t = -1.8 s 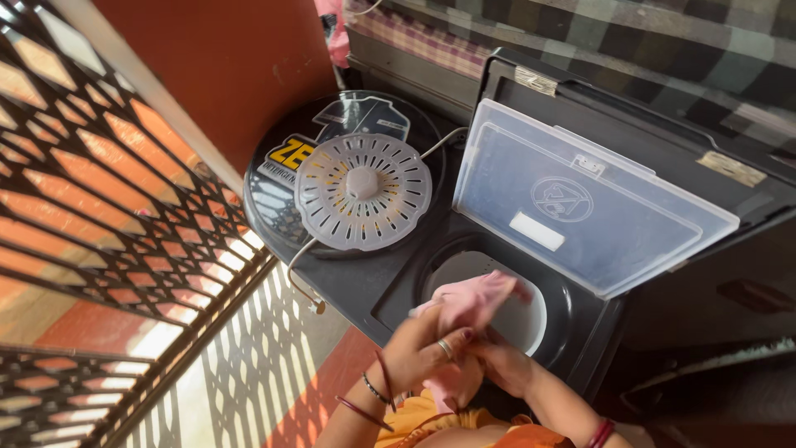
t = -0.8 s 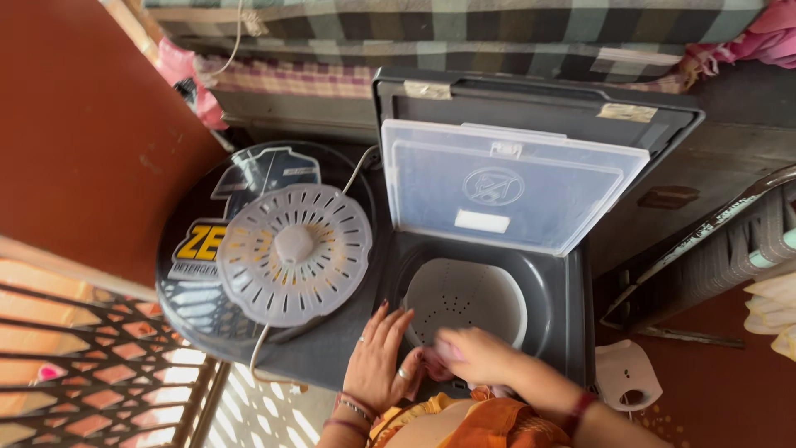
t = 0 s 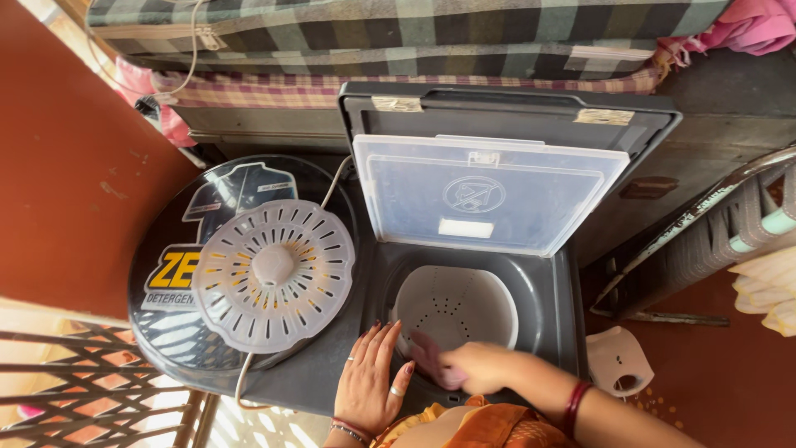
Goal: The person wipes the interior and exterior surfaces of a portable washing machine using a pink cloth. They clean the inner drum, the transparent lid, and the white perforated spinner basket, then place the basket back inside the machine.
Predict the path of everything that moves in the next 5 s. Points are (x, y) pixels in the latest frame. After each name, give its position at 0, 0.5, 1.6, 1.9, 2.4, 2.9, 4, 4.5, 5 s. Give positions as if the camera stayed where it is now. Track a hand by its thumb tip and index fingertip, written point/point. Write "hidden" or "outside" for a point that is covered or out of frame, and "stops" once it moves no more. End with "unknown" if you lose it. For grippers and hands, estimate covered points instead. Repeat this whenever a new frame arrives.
pink cleaning cloth: (435, 363) (430, 356) (450, 372) (416, 316) (444, 365) (444, 366) (404, 213) (411, 253) (490, 204)
right hand: (470, 381)/(452, 373) (414, 330)/(410, 321) (445, 369)/(441, 369) (409, 311)/(406, 317) (448, 363)/(445, 364) (448, 371)/(443, 364) (409, 232)/(389, 221) (437, 268)/(418, 257) (499, 218)/(489, 206)

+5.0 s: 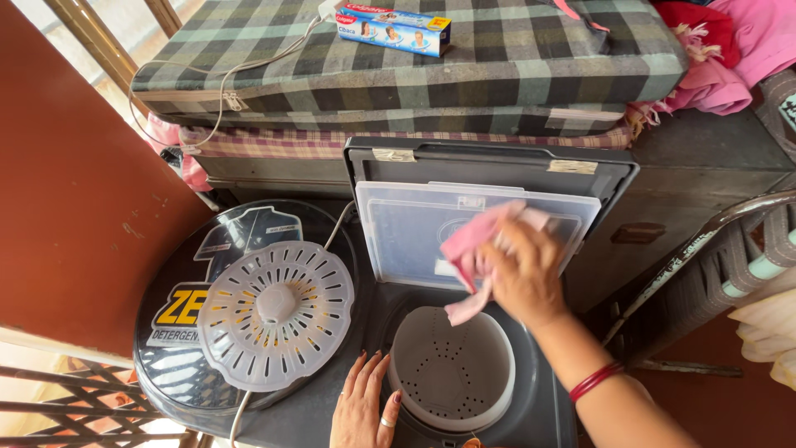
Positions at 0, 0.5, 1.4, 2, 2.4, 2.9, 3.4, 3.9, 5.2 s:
pink cleaning cloth: (479, 246) (501, 289) (493, 266) (508, 324) (516, 308) (505, 315) (363, 401) (397, 319) (557, 266)
white perforated spinner cover disc: (276, 314) (276, 314) (276, 314) (276, 314) (284, 312) (265, 264) (343, 299) (312, 333) (419, 354)
left hand: (398, 392)/(383, 356) (398, 392)/(384, 358) (398, 391)/(383, 355) (390, 375)/(373, 335) (342, 351)/(317, 299) (253, 322)/(241, 284) (300, 368)/(299, 333) (213, 427)/(224, 365) (320, 415)/(340, 374)
right hand: (488, 259)/(478, 248) (507, 281)/(501, 275) (505, 261)/(489, 255) (530, 311)/(510, 298) (521, 308)/(503, 289) (529, 299)/(531, 266) (362, 419)/(360, 381) (385, 326)/(394, 284) (549, 254)/(560, 227)

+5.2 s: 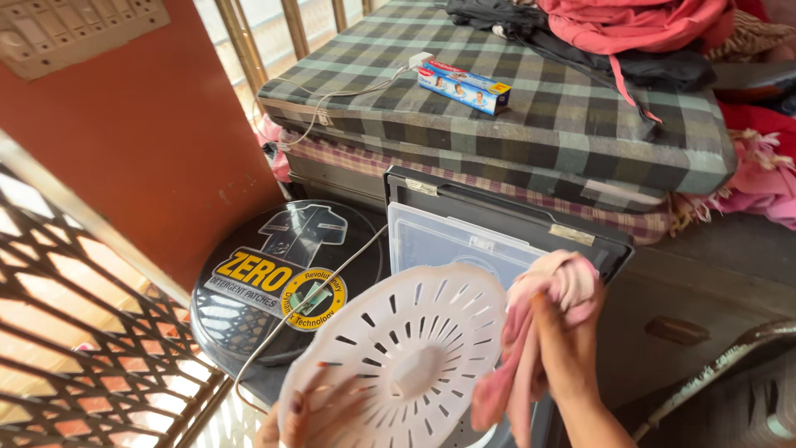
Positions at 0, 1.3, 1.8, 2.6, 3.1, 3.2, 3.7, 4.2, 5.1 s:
pink cleaning cloth: (541, 317) (370, 399) (373, 404) (470, 333) (436, 404) (423, 406) (380, 416) (464, 337) (430, 382)
white perforated spinner cover disc: (404, 367) (396, 336) (400, 330) (407, 365) (361, 375) (364, 374) (428, 350) (386, 361) (368, 355)
left hand: (303, 379)/(332, 358) (368, 381)/(378, 352) (365, 385)/(378, 352) (337, 422)/(352, 380) (294, 426)/(311, 388) (296, 423)/(311, 386) (360, 427)/(370, 392) (295, 426)/(308, 382) (293, 415)/(310, 378)
right hand: (535, 304)/(553, 283) (399, 324)/(395, 305) (419, 361)/(407, 346) (465, 330)/(461, 306) (443, 418)/(443, 382) (445, 427)/(438, 402) (421, 430)/(407, 392) (468, 342)/(464, 312) (437, 396)/(432, 355)

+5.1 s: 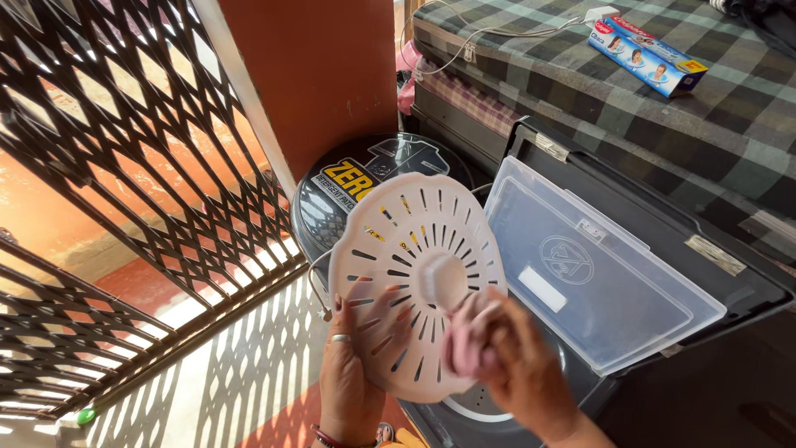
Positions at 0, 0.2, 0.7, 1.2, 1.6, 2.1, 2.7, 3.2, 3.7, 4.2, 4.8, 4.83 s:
pink cleaning cloth: (473, 339) (518, 303) (504, 286) (419, 274) (377, 251) (471, 265) (471, 268) (485, 273) (404, 321) (388, 313) (366, 314) (371, 316)
white perforated spinner cover disc: (423, 286) (426, 290) (425, 291) (424, 312) (412, 302) (382, 244) (398, 253) (407, 260) (401, 251) (404, 257) (398, 236) (394, 233)
left hand: (338, 307)/(363, 284) (335, 301)/(361, 281) (335, 284)/(366, 273) (353, 271)/(387, 272) (353, 262)/(384, 260) (298, 223)/(337, 218) (319, 228)/(356, 226) (323, 236)/(354, 234) (328, 232)/(358, 230) (340, 236)/(373, 234) (331, 231)/(358, 223) (327, 229)/(354, 221)
right hand: (474, 355)/(485, 314) (512, 327)/(521, 292) (513, 303)/(523, 269) (447, 292)/(440, 251) (417, 277)/(404, 241) (475, 295)/(483, 257) (475, 294)/(481, 264) (486, 299)/(494, 262) (402, 346)/(418, 302) (397, 338)/(395, 306) (388, 337)/(370, 309) (390, 338)/(375, 310)

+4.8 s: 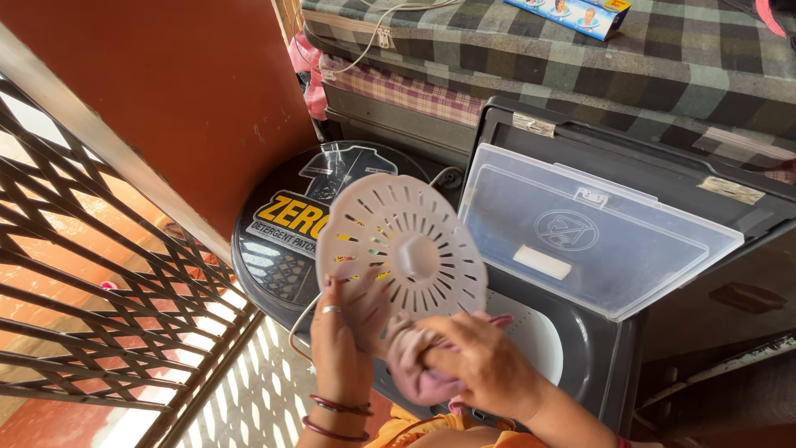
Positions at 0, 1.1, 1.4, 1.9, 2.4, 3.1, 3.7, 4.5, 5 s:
pink cleaning cloth: (420, 363) (461, 273) (464, 261) (429, 324) (461, 330) (507, 307) (501, 313) (477, 274) (436, 280)
white perforated spinner cover disc: (404, 264) (438, 305) (442, 312) (454, 317) (409, 280) (423, 281) (420, 266) (405, 302) (428, 319)
left hand: (332, 289)/(353, 266) (367, 292)/(391, 285) (382, 300)/(407, 291) (397, 306)/(414, 293) (330, 288)/(361, 270) (332, 289)/(359, 276) (381, 288)/(391, 269) (398, 289)/(429, 272) (401, 298)/(432, 282)
right hand: (447, 376)/(425, 356) (475, 293)/(466, 263) (486, 282)/(486, 246) (447, 324)/(440, 305) (485, 337)/(476, 317) (504, 323)/(513, 289) (481, 339)/(489, 285) (472, 303)/(480, 265) (453, 299)/(449, 272)

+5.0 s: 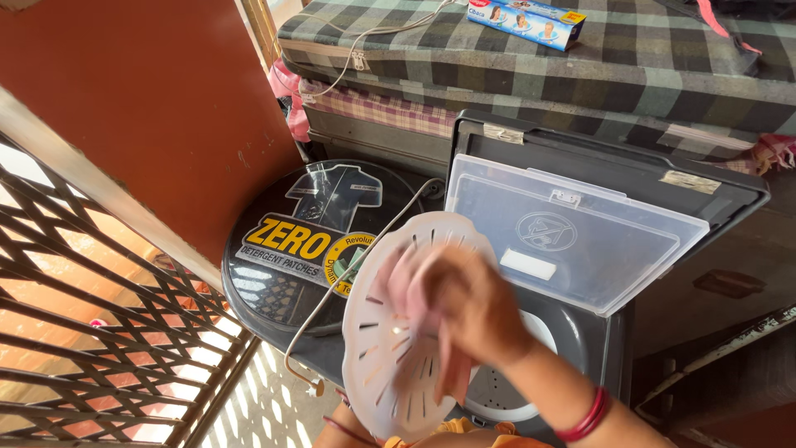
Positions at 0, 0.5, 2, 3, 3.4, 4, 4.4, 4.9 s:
pink cleaning cloth: (417, 286) (376, 370) (397, 363) (441, 277) (406, 352) (429, 350) (575, 308) (601, 357)
white perforated spinner cover disc: (413, 326) (413, 300) (368, 297) (394, 310) (405, 310) (394, 311) (467, 341) (500, 358)
left hand: (385, 307)/(415, 289) (398, 301)/(426, 284) (364, 299)/(385, 277) (399, 307)/(418, 287) (413, 313)/(431, 293) (400, 315)/(415, 295) (453, 326)/(469, 307) (503, 339)/(524, 340)
right hand: (434, 304)/(428, 277) (400, 374)/(387, 357) (411, 376)/(404, 355) (445, 293)/(446, 262) (416, 367)/(412, 337) (422, 378)/(421, 338) (558, 317)/(588, 294) (581, 353)/(609, 322)

